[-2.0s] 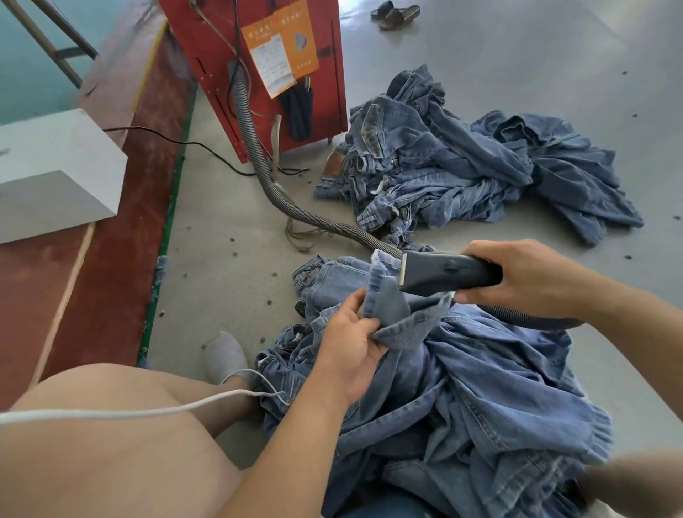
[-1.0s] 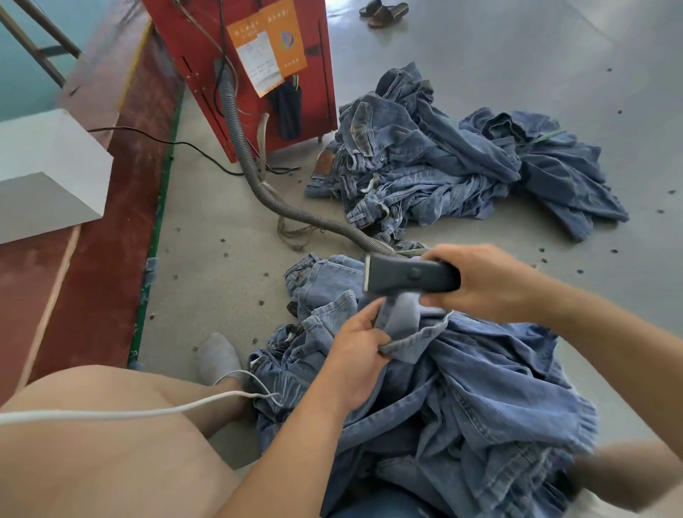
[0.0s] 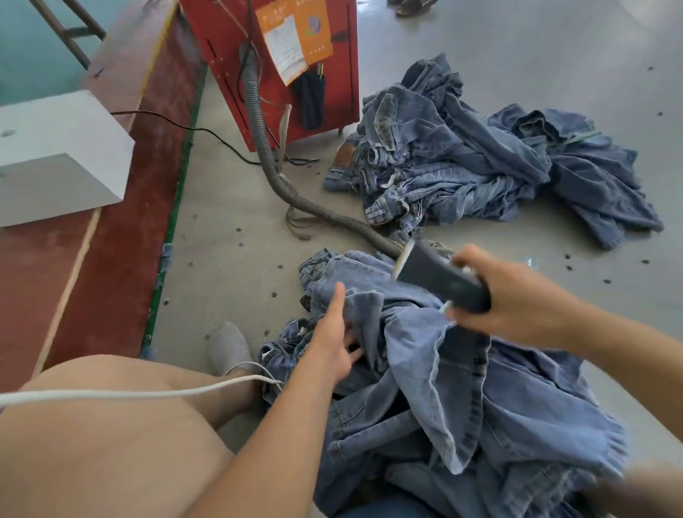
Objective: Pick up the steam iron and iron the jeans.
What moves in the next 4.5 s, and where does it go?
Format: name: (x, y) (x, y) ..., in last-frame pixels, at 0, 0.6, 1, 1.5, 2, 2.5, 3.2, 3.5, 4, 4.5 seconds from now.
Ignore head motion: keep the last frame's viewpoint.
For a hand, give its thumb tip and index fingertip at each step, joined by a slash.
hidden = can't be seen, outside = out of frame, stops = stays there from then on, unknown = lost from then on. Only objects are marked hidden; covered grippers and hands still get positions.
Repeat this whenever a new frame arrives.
black handheld trimmer with hose: (442, 278) (444, 324) (480, 331) (456, 244) (460, 222) (467, 212) (454, 243) (441, 254) (476, 218) (473, 221)
bundle of blue jeans: (438, 379) (438, 369) (440, 370) (448, 363) (447, 364) (447, 366) (452, 374) (452, 373) (450, 373) (461, 382)
left hand: (348, 284)/(359, 303) (332, 264)/(347, 251) (362, 276)/(373, 263) (378, 260)/(401, 249) (400, 276)/(425, 267) (373, 255)/(437, 262) (452, 275)/(442, 295) (444, 283)/(457, 293) (407, 318)/(405, 283) (435, 317)/(455, 308)
right hand: (445, 315)/(449, 279) (461, 356)/(451, 314) (486, 363)/(477, 328) (453, 274)/(457, 245) (457, 248)/(475, 236) (460, 240)/(481, 225) (451, 292)/(459, 265) (437, 303)/(450, 271) (468, 263)/(482, 249) (466, 271)/(481, 256)

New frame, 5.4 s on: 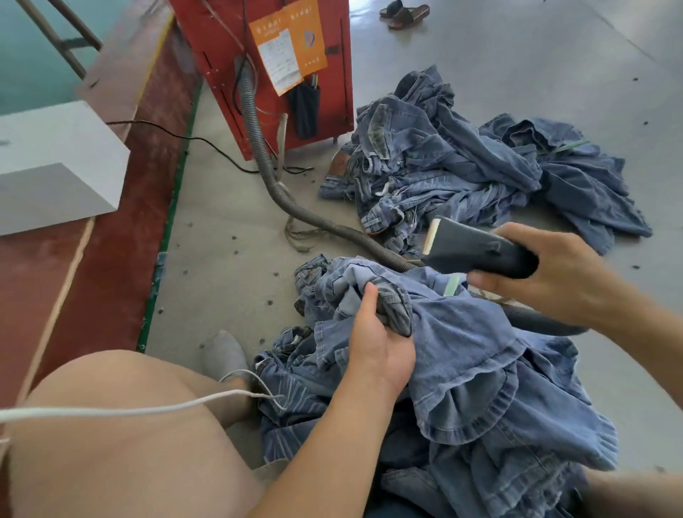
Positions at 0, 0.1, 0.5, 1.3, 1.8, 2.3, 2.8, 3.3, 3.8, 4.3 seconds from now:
black handheld trimmer with hose: (480, 250) (472, 278) (470, 252) (477, 233) (461, 257) (465, 259) (467, 231) (434, 311) (423, 276) (432, 297)
bundle of blue jeans: (440, 379) (440, 380) (441, 381) (447, 381) (446, 383) (448, 385) (445, 379) (445, 382) (433, 358) (433, 371)
left hand: (377, 281)/(401, 281) (379, 285)/(407, 282) (384, 284)/(413, 280) (429, 297)/(415, 282) (431, 329)/(447, 318) (426, 355)/(438, 352) (424, 331)/(438, 325) (350, 298)/(390, 288) (457, 399)/(496, 388) (347, 301)/(348, 304)
right hand: (472, 278)/(483, 257) (468, 304)/(477, 287) (464, 278)/(473, 261) (464, 260)/(482, 246) (454, 284)/(462, 268) (460, 288)/(469, 273) (457, 262)/(473, 255) (447, 327)/(438, 313) (422, 295)/(431, 283) (430, 313)/(437, 296)

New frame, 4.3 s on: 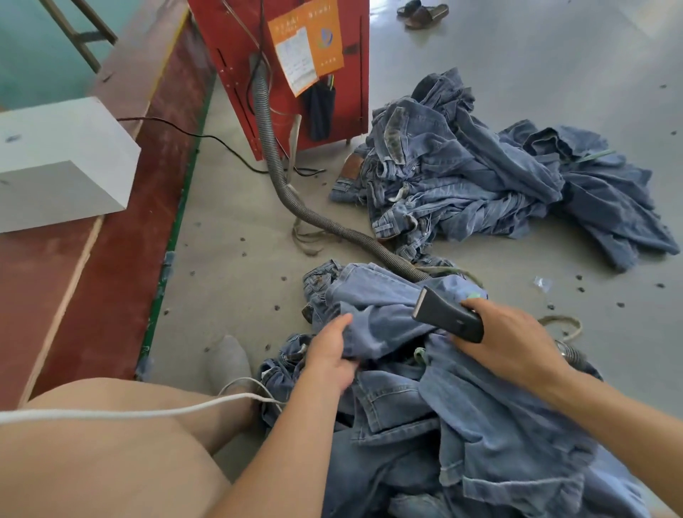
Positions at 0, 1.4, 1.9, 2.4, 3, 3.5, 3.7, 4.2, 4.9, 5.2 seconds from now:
black handheld trimmer with hose: (449, 316) (528, 264) (509, 265) (520, 251) (526, 296) (503, 315) (486, 287) (481, 271) (523, 295) (479, 310)
bundle of blue jeans: (448, 395) (464, 394) (464, 399) (464, 401) (467, 407) (464, 408) (463, 411) stops
left hand: (358, 315)/(359, 317) (424, 281)/(432, 278) (433, 298)/(443, 279) (437, 312)/(437, 292) (420, 322)/(429, 309) (415, 320)/(435, 302) (428, 318)/(435, 306) (439, 316)/(439, 316) (402, 302)/(396, 314) (435, 332)/(442, 324)
right hand: (447, 333)/(455, 315) (517, 292)/(534, 273) (496, 292)/(517, 277) (506, 284)/(520, 262) (524, 327)/(526, 300) (507, 341)/(507, 317) (485, 317)/(490, 290) (477, 304)/(489, 277) (527, 322)/(531, 303) (489, 330)/(486, 313)

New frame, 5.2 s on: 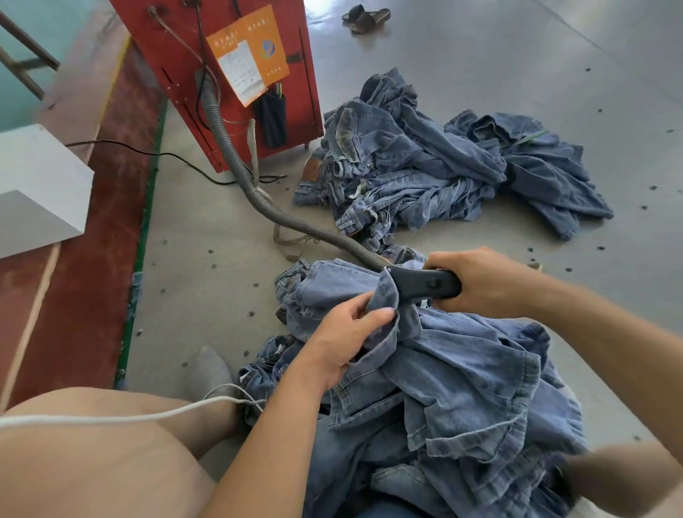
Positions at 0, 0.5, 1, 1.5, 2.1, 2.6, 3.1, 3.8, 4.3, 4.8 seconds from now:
black handheld trimmer with hose: (425, 284) (441, 254) (431, 255) (441, 226) (466, 210) (449, 249) (454, 235) (409, 323) (384, 359) (425, 271)
bundle of blue jeans: (422, 379) (418, 377) (417, 378) (420, 379) (419, 378) (419, 380) (417, 379) (402, 379) (392, 335) (396, 340)
left hand: (387, 309)/(395, 301) (358, 272)/(383, 275) (360, 265)/(382, 255) (375, 284)/(406, 291) (373, 296)/(385, 277) (351, 263)/(347, 278) (397, 349)/(433, 316) (398, 344)/(386, 318) (317, 296)/(327, 311) (363, 270)/(361, 263)
right hand: (435, 301)/(430, 285) (443, 282)/(447, 261) (431, 284)/(441, 263) (440, 255)/(453, 240) (456, 241)/(469, 227) (447, 280)/(452, 257) (450, 266)/(456, 244) (424, 337)/(393, 316) (394, 375)/(390, 348) (420, 306)/(420, 268)

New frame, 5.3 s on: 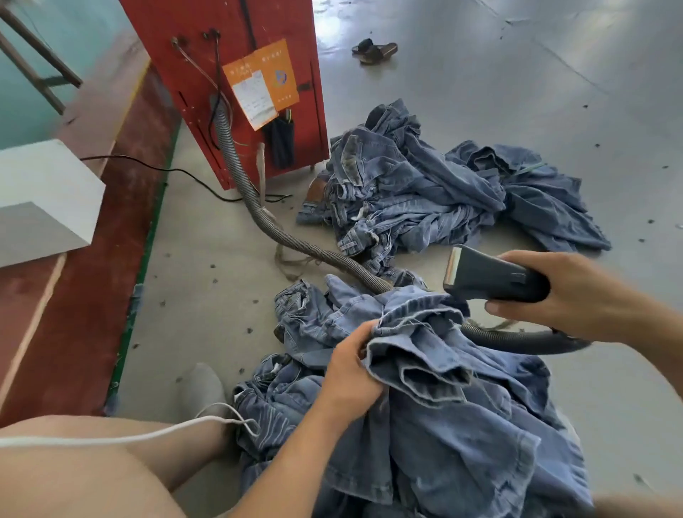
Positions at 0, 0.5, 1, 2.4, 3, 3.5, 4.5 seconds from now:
black handheld trimmer with hose: (496, 278) (482, 307) (466, 317) (454, 300) (457, 278) (459, 295) (477, 277)
bundle of blue jeans: (418, 406) (421, 422) (416, 414) (417, 418) (418, 410) (414, 411) (419, 408)
left hand: (405, 356)/(398, 321) (412, 404)/(396, 365) (375, 355)/(383, 339) (385, 302)/(362, 318) (403, 303)/(412, 313) (399, 291)/(418, 285) (402, 301)/(423, 300)
right hand: (486, 312)/(480, 279) (484, 335)/(472, 313) (473, 338)/(468, 313) (451, 331)/(445, 296) (454, 301)/(464, 285) (459, 318)/(480, 306) (475, 304)/(490, 289)

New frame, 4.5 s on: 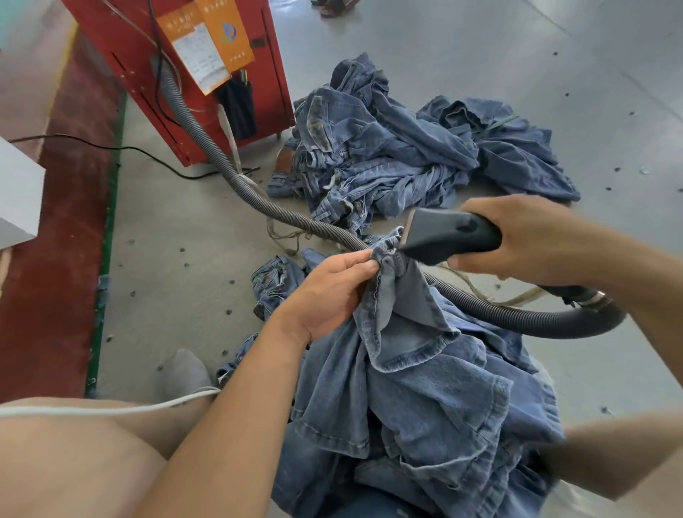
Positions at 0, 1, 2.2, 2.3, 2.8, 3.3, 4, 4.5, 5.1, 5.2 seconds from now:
black handheld trimmer with hose: (450, 235) (452, 235) (396, 241) (412, 223) (379, 352) (404, 239) (403, 256) (462, 210) (452, 235) (434, 267)
bundle of blue jeans: (400, 372) (402, 371) (398, 382) (398, 380) (389, 384) (390, 343) (403, 361) (404, 365) stops
left hand: (377, 268)/(399, 264) (327, 253)/(346, 237) (325, 304)/(335, 294) (337, 306)/(353, 309) (300, 292)/(307, 299) (345, 269)/(357, 268) (388, 280)/(396, 270) (369, 261)/(372, 277) (364, 273)/(375, 239) (366, 275)/(378, 244)
right hand: (449, 264)/(464, 247) (451, 263)/(455, 240) (396, 270)/(389, 237) (408, 254)/(410, 222) (393, 367)/(373, 332) (397, 276)/(406, 239) (398, 275)/(414, 259) (454, 237)/(464, 220) (451, 264)/(452, 243) (441, 288)/(439, 269)

